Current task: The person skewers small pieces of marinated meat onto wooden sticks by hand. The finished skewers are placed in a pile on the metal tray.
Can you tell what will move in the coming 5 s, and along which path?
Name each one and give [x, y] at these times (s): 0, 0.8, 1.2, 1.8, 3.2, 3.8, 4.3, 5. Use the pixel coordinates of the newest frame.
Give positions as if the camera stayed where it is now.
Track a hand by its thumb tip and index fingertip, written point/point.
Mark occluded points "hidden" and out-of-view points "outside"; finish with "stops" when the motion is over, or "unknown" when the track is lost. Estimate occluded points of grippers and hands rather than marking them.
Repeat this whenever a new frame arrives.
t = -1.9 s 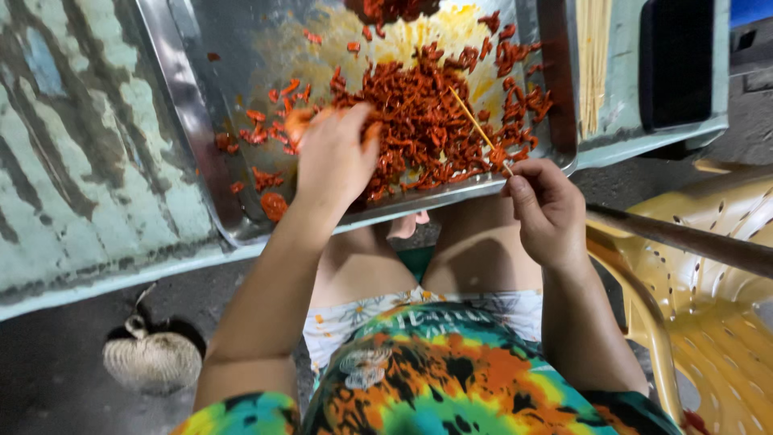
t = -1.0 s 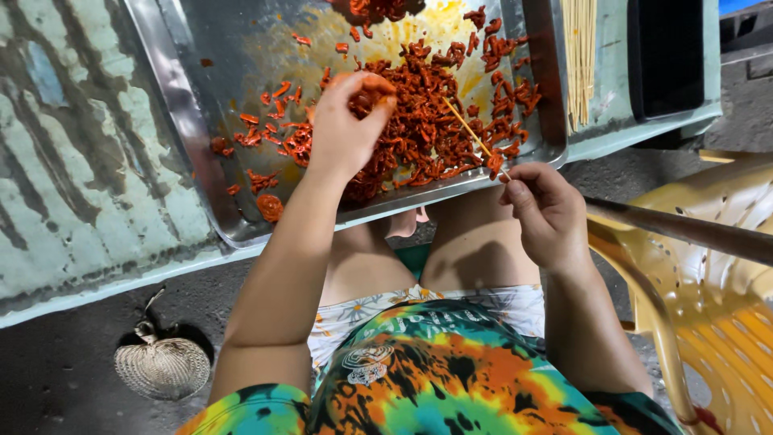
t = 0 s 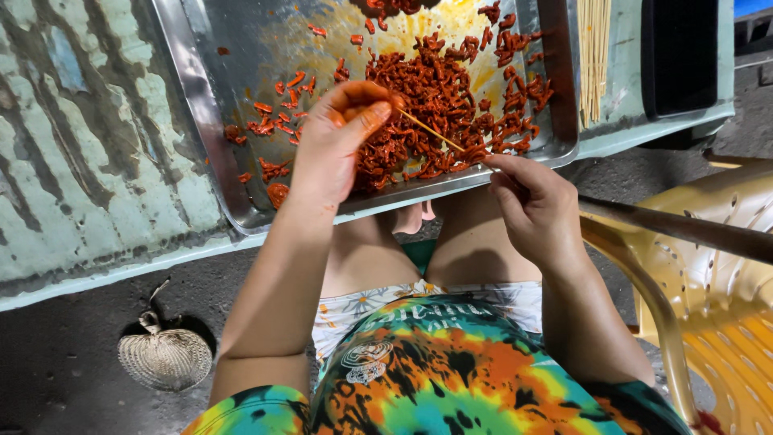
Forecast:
left hand: [382, 110]/[382, 92] [311, 157]/[301, 145] [327, 130]/[314, 115] [328, 160]/[337, 144] [357, 144]/[357, 133] [428, 178]/[418, 171] [394, 132]/[398, 116] [397, 140]/[396, 122]

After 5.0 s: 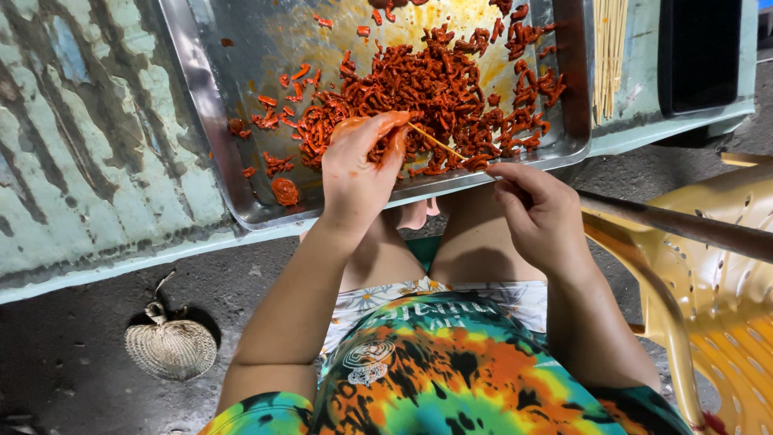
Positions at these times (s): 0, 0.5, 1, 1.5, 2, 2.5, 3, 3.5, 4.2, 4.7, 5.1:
wooden skewer with meat: [448, 150] [445, 143] [445, 134] [475, 122] [469, 135] [450, 149] [450, 148] [446, 147] [444, 136] [492, 107] [509, 113]
red marinated meat piece: [399, 130] [466, 156] [467, 150] hidden hidden hidden hidden hidden hidden hidden hidden
red marinated meat piece: hidden hidden hidden [437, 163] [424, 165] [405, 126] [407, 126] [422, 140] [464, 148] hidden hidden
left hand: [401, 137]/[400, 118] [450, 177]/[466, 149] [455, 155]/[463, 147] [438, 171]/[440, 169] [430, 168]/[435, 162] [401, 128]/[402, 113] [400, 129]/[399, 111] [420, 146]/[423, 123] [449, 149]/[452, 143] [447, 154]/[454, 142] [456, 175]/[463, 175]
right hand: [505, 188]/[495, 167] [499, 182]/[493, 165] [493, 175]/[488, 163] [516, 161]/[513, 157] [512, 173]/[511, 167] [500, 183]/[500, 174] [501, 182]/[499, 172] [494, 178]/[492, 170] [493, 171]/[493, 163] [535, 153]/[535, 144] [550, 159]/[548, 150]

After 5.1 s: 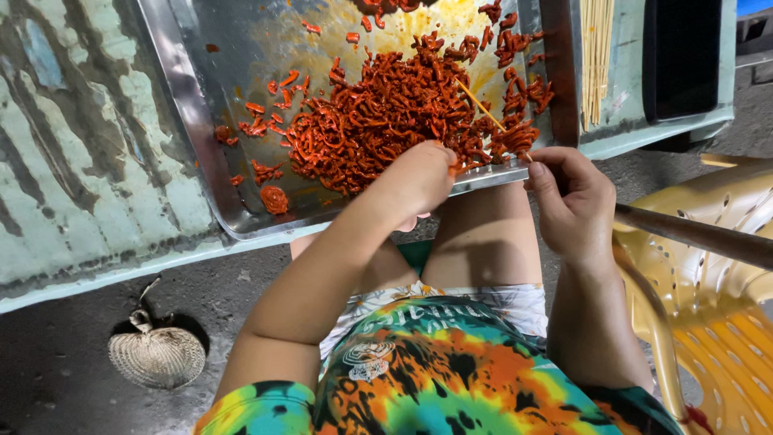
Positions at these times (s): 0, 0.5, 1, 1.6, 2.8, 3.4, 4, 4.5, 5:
wooden skewer with meat: [494, 121] [492, 125] [481, 131] [444, 160] [440, 163] [438, 162] [422, 153] [426, 163] [436, 169]
red marinated meat piece: hidden [453, 159] [396, 136] [385, 133] [385, 142] [388, 139] [437, 159] hidden hidden
left hand: [444, 182]/[451, 182] [457, 172]/[452, 167] [404, 136]/[407, 117] [368, 133]/[364, 116] [366, 132]/[371, 121] [387, 146]/[385, 130] [425, 160]/[425, 145] [397, 154]/[396, 141] [411, 161]/[408, 148]
right hand: [535, 166]/[533, 156] [533, 170]/[531, 161] [526, 174]/[524, 167] [498, 194]/[497, 185] [495, 193]/[495, 183] [492, 191]/[492, 182] [473, 187]/[473, 179] [587, 260]/[572, 193] [526, 239]/[511, 242]

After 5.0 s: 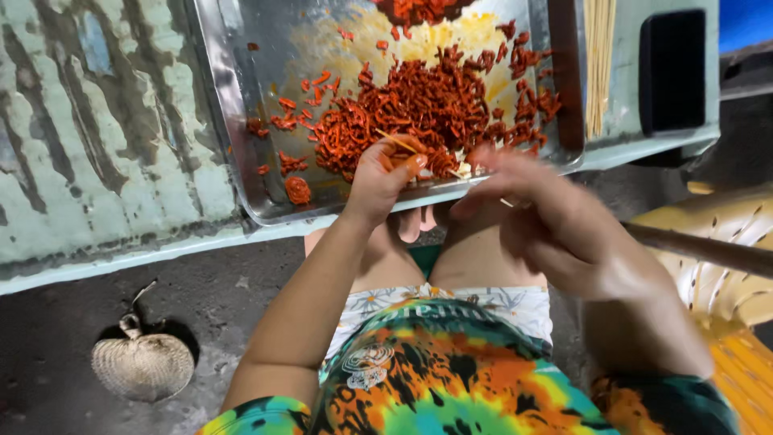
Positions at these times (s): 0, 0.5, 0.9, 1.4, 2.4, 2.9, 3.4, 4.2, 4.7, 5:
wooden skewer with meat: [443, 167] [441, 166] [425, 151] [415, 146] [523, 100] [497, 111] [474, 127] [440, 138] [429, 142] [431, 140]
red marinated meat piece: hidden hidden hidden hidden hidden hidden [366, 118] [381, 108] [381, 112] [383, 105]
left hand: [420, 158]/[417, 146] [419, 155]/[418, 143] [416, 152]/[415, 139] [418, 156]/[420, 149] [447, 81]/[472, 59] [359, 150]/[363, 135] [375, 120]/[368, 115] [370, 111]/[377, 94] [366, 110]/[364, 99] [371, 112]/[371, 99]
right hand: [531, 208]/[517, 213] [516, 140]/[516, 92] [459, 186]/[459, 173] [457, 186]/[453, 178] [545, 152]/[544, 144] [525, 157]/[524, 150] [508, 168]/[508, 160] [485, 172]/[482, 167] [476, 175]/[475, 165] [478, 174]/[476, 164]

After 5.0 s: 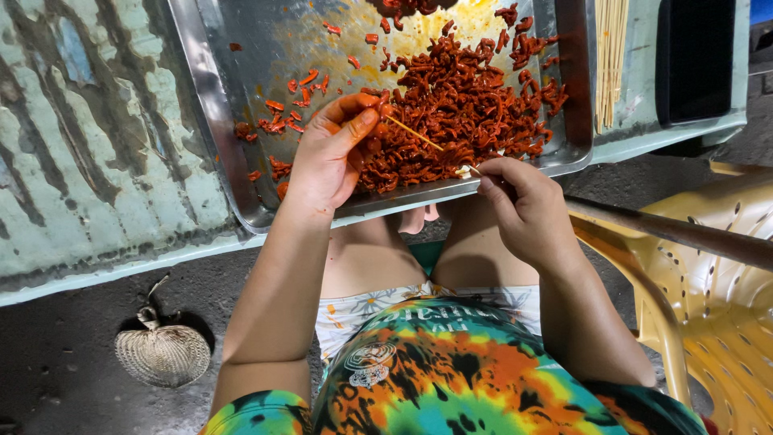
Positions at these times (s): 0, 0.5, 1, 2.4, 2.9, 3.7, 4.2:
wooden skewer with meat: [434, 144] [432, 144] [432, 145] [492, 111] [501, 110] [476, 111] [492, 112]
left hand: [369, 115]/[368, 100] [368, 117]/[371, 105] [383, 125]/[381, 112] [417, 139]/[400, 96] [411, 77]/[403, 62] [360, 116]/[359, 103] [408, 47]/[400, 44]
right hand: [485, 181]/[482, 170] [485, 179]/[484, 170] [481, 181]/[480, 168] [531, 158]/[528, 150] [541, 158]/[538, 150] [518, 158]/[516, 151] [536, 155]/[533, 147]

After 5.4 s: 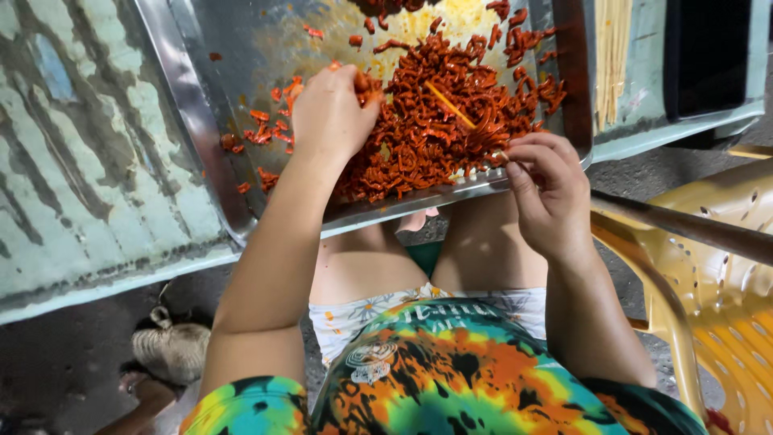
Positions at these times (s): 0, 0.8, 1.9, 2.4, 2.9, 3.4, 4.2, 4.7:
wooden skewer with meat: [466, 121] [457, 136] [422, 156] [419, 162] [416, 163] [417, 153] [413, 157] [420, 153]
red marinated meat piece: hidden [343, 97] [350, 133] [360, 138] [364, 142] [363, 143] [379, 139] [337, 129]
left hand: [377, 95]/[359, 90] [345, 99]/[344, 88] [319, 117]/[322, 106] [350, 139]/[338, 112] [357, 140]/[345, 114] [345, 136]/[346, 122] [366, 146]/[368, 126] [297, 134]/[292, 118]
right hand: [512, 165]/[511, 156] [502, 178]/[500, 168] [493, 197]/[482, 175] [489, 197]/[478, 179] [488, 200]/[472, 179] [483, 195]/[472, 171] [477, 199]/[465, 177] [492, 197]/[478, 174]

